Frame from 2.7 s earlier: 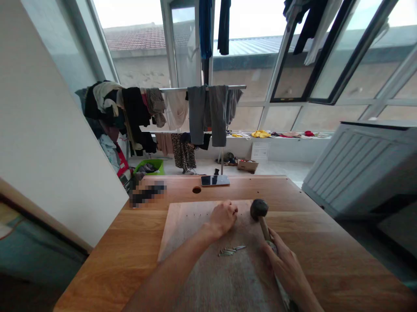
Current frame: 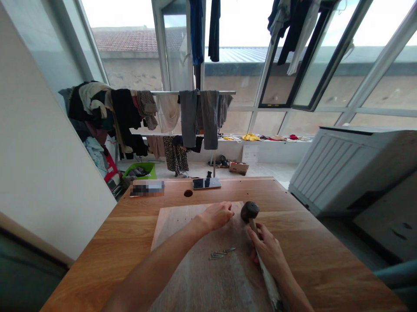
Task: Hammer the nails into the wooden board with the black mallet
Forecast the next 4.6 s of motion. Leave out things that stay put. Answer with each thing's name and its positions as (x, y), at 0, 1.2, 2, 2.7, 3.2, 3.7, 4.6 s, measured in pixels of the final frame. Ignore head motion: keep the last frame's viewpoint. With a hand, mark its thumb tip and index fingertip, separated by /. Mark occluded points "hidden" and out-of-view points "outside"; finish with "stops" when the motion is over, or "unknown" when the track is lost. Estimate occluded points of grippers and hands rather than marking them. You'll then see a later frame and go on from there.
left hand: (230, 215)/(229, 219) (234, 216)/(234, 216) (237, 221)/(231, 208) (233, 249)/(231, 246) (221, 216)/(225, 218) (226, 219)/(226, 215) (224, 216)/(225, 217)
right hand: (249, 228)/(247, 229) (245, 215)/(241, 217) (251, 225)/(250, 234) (249, 230)/(244, 234) (245, 229)/(244, 229) (248, 239)/(247, 229) unknown

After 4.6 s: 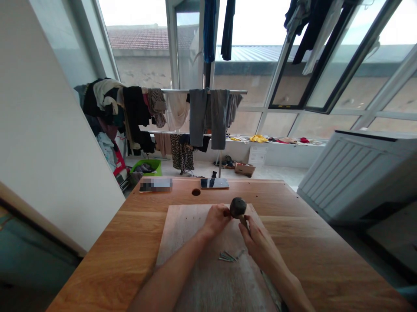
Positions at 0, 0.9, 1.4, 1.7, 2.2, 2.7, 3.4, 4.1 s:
black mallet: hidden (266, 243) (265, 244) (266, 244) (259, 236) (240, 223) (241, 226) (251, 243)
steel nail: hidden hidden (235, 226) (222, 214) stops
left hand: (232, 217)/(233, 218) (246, 263)/(241, 265) (233, 231)/(235, 232) (222, 215)/(223, 214) (222, 218)/(225, 213) (223, 218)/(226, 207) (224, 221)/(224, 207) (228, 264)/(225, 258)

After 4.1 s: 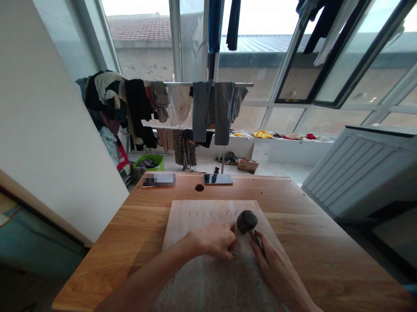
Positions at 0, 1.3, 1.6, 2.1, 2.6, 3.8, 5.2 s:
black mallet: (255, 239) (255, 240) (255, 240) (248, 234) (233, 218) (247, 241) (245, 241)
steel nail: hidden (222, 238) (222, 238) (222, 238) (222, 238) (219, 235) (209, 211)
left hand: (232, 259)/(228, 253) (220, 213)/(223, 208) (219, 213)/(222, 210) (217, 212)/(221, 207) (217, 213)/(222, 206) (215, 236)/(216, 236) (209, 212)/(210, 212)
right hand: (253, 245)/(249, 233) (253, 243)/(250, 233) (252, 242)/(249, 233) (247, 237)/(244, 228) (230, 218)/(228, 212) (246, 246)/(243, 235) (243, 243)/(240, 236)

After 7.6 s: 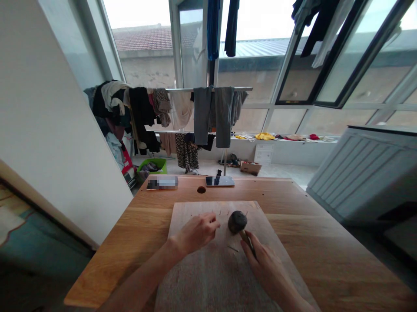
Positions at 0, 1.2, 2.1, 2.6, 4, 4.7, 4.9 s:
black mallet: (246, 240) (237, 232) (216, 222) (255, 248) (256, 248) (220, 223) (210, 219)
steel nail: (218, 224) (204, 212) (202, 212) hidden (204, 213) stops
steel nail: (233, 249) (233, 249) (233, 249) (233, 249) (199, 212) stops
left hand: (213, 229)/(216, 232) (205, 215)/(208, 207) (203, 215)/(208, 211) (215, 221)/(220, 216) (197, 213)/(203, 211) (199, 215)/(202, 209) (199, 216)/(203, 210)
right hand: (243, 241)/(240, 235) (233, 234)/(232, 228) (214, 224)/(213, 219) (251, 254)/(250, 243) (254, 255)/(251, 244) (218, 225)/(213, 222) (208, 220)/(204, 217)

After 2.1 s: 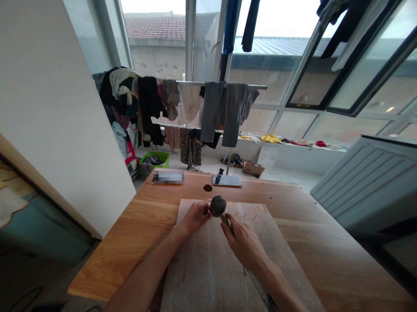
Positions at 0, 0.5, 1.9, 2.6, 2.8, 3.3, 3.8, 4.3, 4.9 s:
black mallet: (225, 223) (264, 252) (265, 253) (230, 225) (220, 219) (217, 222) (262, 251) (267, 257) (265, 258)
steel nail: (241, 252) (241, 252) (206, 210) stops
steel nail: (244, 269) (244, 269) (244, 269) (244, 269) (244, 269) (244, 269) (244, 269) (219, 237) (198, 211)
left hand: (211, 214)/(216, 210) (226, 222)/(230, 216) (204, 212)/(211, 210) (206, 213)/(210, 208) (207, 214)/(210, 208) (203, 214)/(206, 212) (217, 224)/(221, 215) (253, 282)/(250, 281) (199, 211)/(200, 210)
right hand: (224, 224)/(221, 220) (261, 259)/(258, 247) (264, 260)/(258, 248) (229, 226)/(223, 222) (218, 220)/(213, 217) (215, 225)/(211, 219) (260, 256)/(254, 245) (268, 264)/(260, 251) (266, 265)/(259, 252)

